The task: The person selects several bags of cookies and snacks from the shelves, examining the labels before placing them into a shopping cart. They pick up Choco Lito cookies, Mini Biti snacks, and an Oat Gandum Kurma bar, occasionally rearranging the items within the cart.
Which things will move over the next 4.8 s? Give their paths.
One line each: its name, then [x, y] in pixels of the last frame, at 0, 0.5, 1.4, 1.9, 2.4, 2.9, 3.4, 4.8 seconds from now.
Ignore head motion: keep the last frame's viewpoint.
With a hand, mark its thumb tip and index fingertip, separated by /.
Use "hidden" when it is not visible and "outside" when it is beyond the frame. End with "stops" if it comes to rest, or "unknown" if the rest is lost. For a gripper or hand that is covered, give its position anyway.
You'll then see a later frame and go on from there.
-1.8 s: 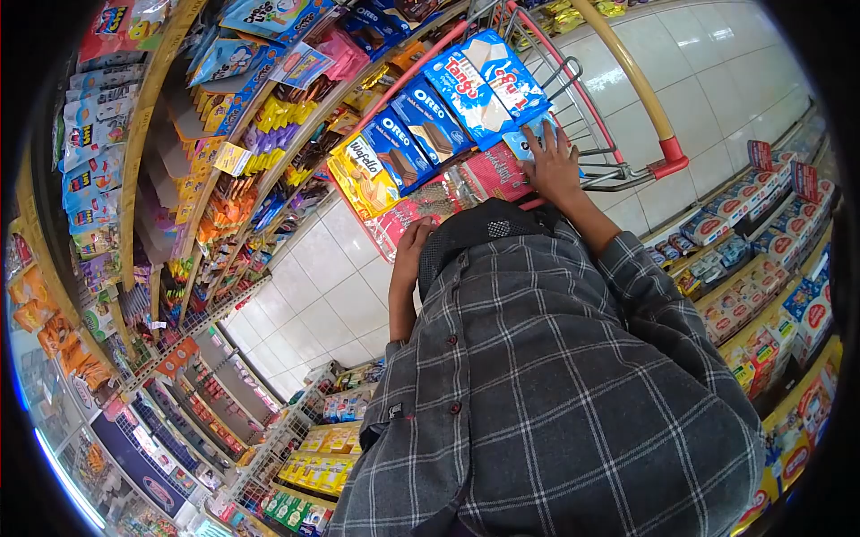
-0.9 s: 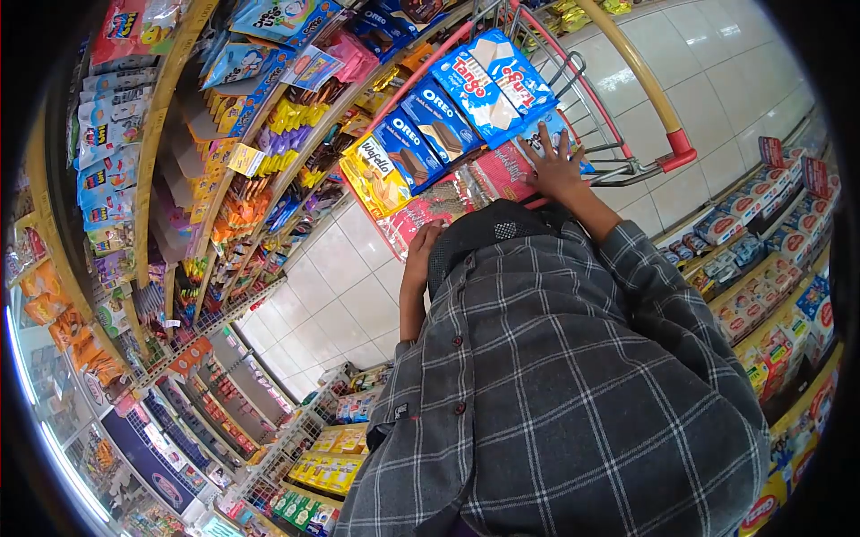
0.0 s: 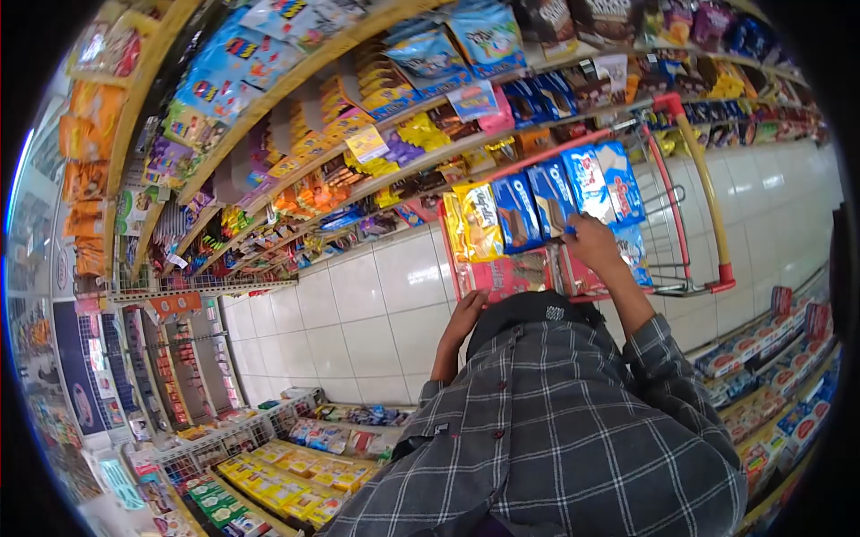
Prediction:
blue Choco Lito cookie pouch: [425, 56] [425, 56] [412, 56] [410, 57] [425, 44] [417, 40] [416, 139] [549, 350]
blue and green Choco Lito cookie pouch: hidden hidden hidden hidden hidden hidden [388, 126] [516, 267]
left hand: [484, 291]/[490, 297] [429, 366]/[432, 366] [383, 278]/[390, 276] [422, 359]/[424, 358] [411, 348]/[417, 345] [429, 362]/[427, 358] [335, 278]/[333, 263] [491, 316]/[494, 230]
right hand: [568, 238]/[571, 223] [432, 48]/[427, 32] [426, 82]/[428, 70] [431, 80]/[426, 68] [435, 83]/[422, 63] [427, 56]/[406, 45] [451, 167]/[409, 148] [539, 326]/[520, 294]

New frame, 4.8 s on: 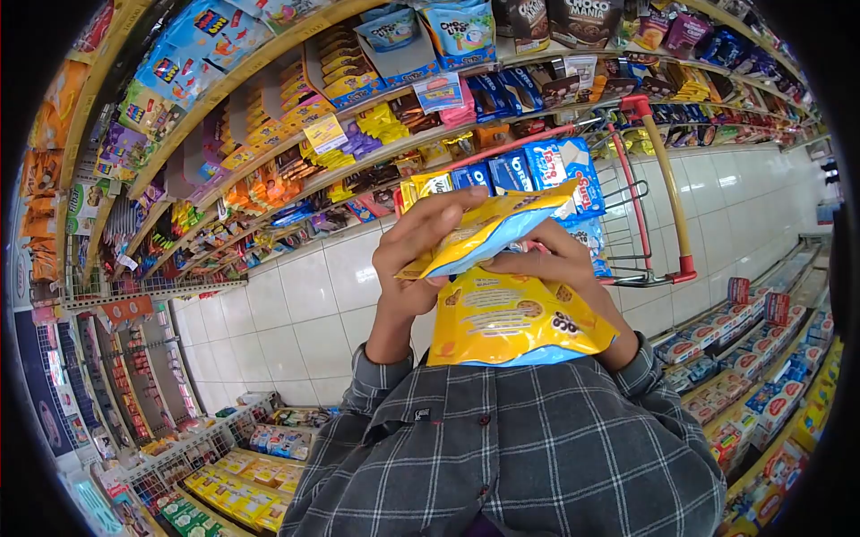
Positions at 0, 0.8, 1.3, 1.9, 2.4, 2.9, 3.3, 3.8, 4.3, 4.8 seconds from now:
blue Choco Lito cookie pouch: [513, 317] [556, 339] [549, 333] [550, 325] [547, 323] [547, 320] [543, 319] [548, 315] [549, 325] [539, 313]
blue and green Choco Lito cookie pouch: [486, 231] [546, 235] [532, 232] [520, 217] [521, 212] [523, 207] [514, 202] [523, 202] [520, 201] [511, 193]
left hand: [465, 277]/[467, 198] [529, 236]/[553, 193] [520, 229]/[543, 185] [492, 224]/[501, 192] [487, 216]/[498, 190] [485, 209]/[496, 185] [474, 194]/[486, 169] [537, 238]/[522, 175] [528, 216]/[518, 179] [519, 212]/[511, 181]
right hand: [504, 291]/[487, 260] [569, 295]/[563, 278] [562, 294]/[553, 279] [557, 289]/[548, 274] [554, 290]/[544, 275] [554, 286]/[542, 274] [545, 292]/[538, 278] [549, 289]/[541, 272] [547, 299]/[539, 288] [541, 294]/[534, 276]

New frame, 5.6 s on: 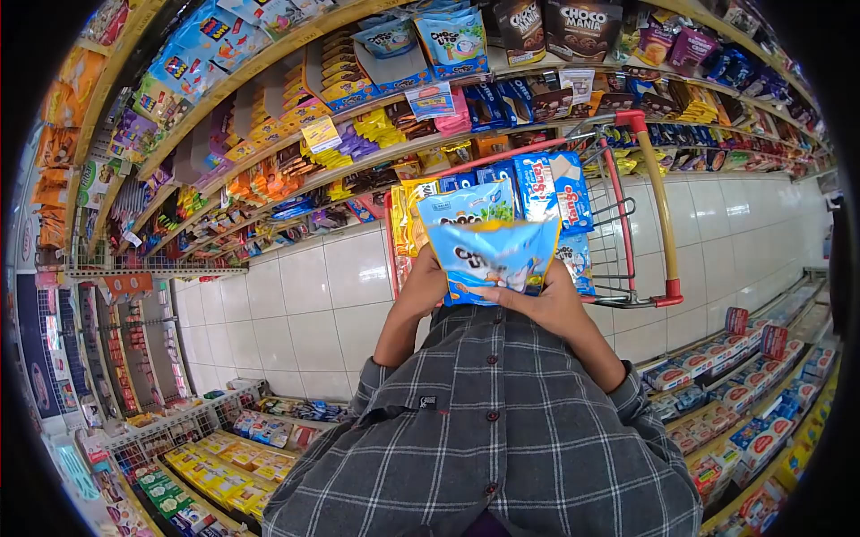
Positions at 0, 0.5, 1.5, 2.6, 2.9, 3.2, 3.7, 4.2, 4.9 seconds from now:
blue Choco Lito cookie pouch: [494, 260] [488, 313] [558, 218] [610, 219] [541, 269] [537, 270] stops
blue and green Choco Lito cookie pouch: [468, 215] [461, 230] [457, 228] [436, 250] [450, 261] [459, 270] stops
left hand: [470, 262]/[469, 238] [468, 245]/[468, 236] [437, 235]/[446, 218] [440, 265]/[432, 243] [450, 276]/[443, 260] [459, 281]/[455, 268] stops
right hand: [491, 299]/[496, 266] [489, 328]/[478, 282] [569, 236]/[541, 222] [620, 226]/[617, 219] [549, 264]/[551, 264] [538, 267]/[566, 252] [510, 294]/[524, 257] [510, 271]/[524, 242] [518, 293]/[528, 282]

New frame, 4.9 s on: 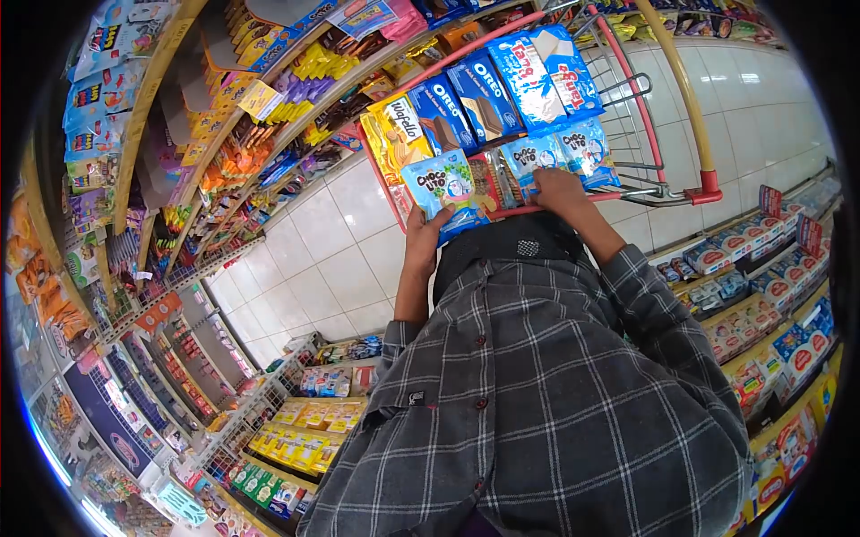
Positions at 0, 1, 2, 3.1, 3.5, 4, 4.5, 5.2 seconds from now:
blue and green Choco Lito cookie pouch: [446, 195] [487, 171] [499, 174] [494, 175] [504, 176] stops
blue and green Choco Lito cookie pouch: outside outside outside outside outside outside outside [276, 50]
left hand: [451, 207]/[445, 194] [484, 193]/[471, 162] [499, 207]/[485, 155] [489, 205]/[491, 175] [426, 206]/[419, 180] [405, 261]/[405, 255] [386, 286]/[390, 282] [320, 238]/[325, 233]
right hand: [532, 196]/[540, 182] [517, 185]/[516, 178] [513, 203]/[501, 152] [515, 205]/[495, 163] [506, 192]/[497, 163] [313, 49]/[300, 34] outside [258, 50]/[278, 16]

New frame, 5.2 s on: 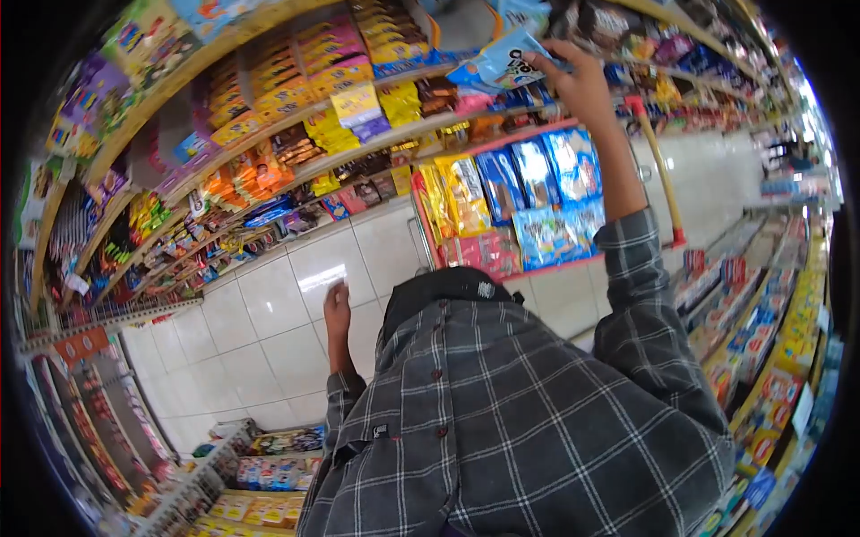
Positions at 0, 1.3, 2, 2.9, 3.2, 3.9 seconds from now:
blue and green Choco Lito cookie pouch: [503, 64] [503, 243] [510, 242] [502, 249] stops
left hand: [343, 285]/[343, 282] [500, 267]/[500, 225] [522, 268]/[518, 228] [505, 279]/[490, 256] [492, 275]/[477, 252] [412, 267]/[424, 261]
right hand: [530, 58]/[538, 48] [521, 282]/[523, 257] [599, 295]/[595, 289] [597, 250]/[602, 263] [586, 210]/[591, 222] [455, 11]/outside

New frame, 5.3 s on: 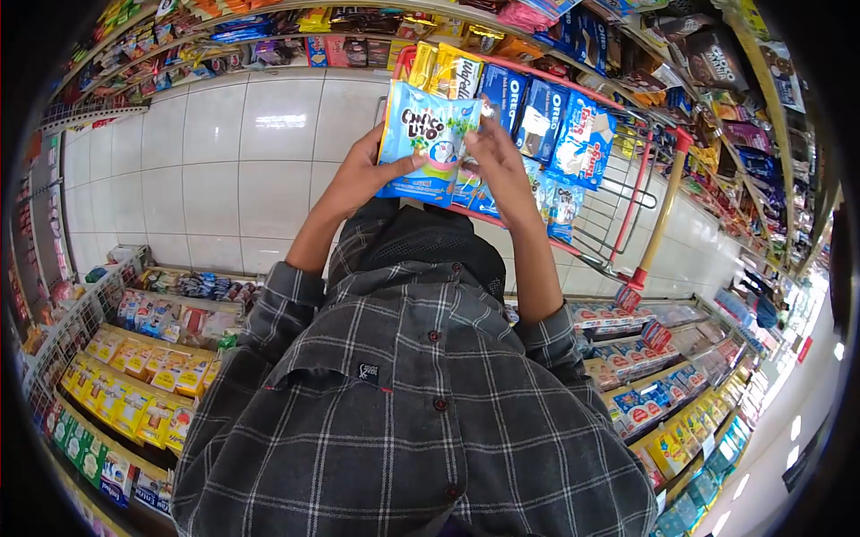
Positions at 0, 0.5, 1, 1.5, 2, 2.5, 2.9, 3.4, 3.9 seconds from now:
blue and green Choco Lito cookie pouch: [474, 188] [474, 188] [466, 168] stops
blue and green Choco Lito cookie pouch: [426, 144] [406, 157] [414, 159] [415, 162] [419, 160] [418, 156] [415, 154] [418, 156] [428, 149]
left hand: [422, 158]/[419, 128] [406, 167]/[402, 150] [421, 173]/[420, 125] [428, 182]/[430, 135] [425, 176]/[422, 127] [419, 172]/[410, 121] [411, 172]/[403, 124] [430, 179]/[445, 138] [445, 181]/[442, 127]
right hand: [469, 134]/[466, 125] [455, 151]/[456, 141] [445, 189]/[455, 159] [447, 195]/[458, 163] [457, 195]/[466, 168] [484, 213]/[489, 197] [491, 217]/[496, 205] [448, 182]/[467, 137] [443, 195]/[472, 149]

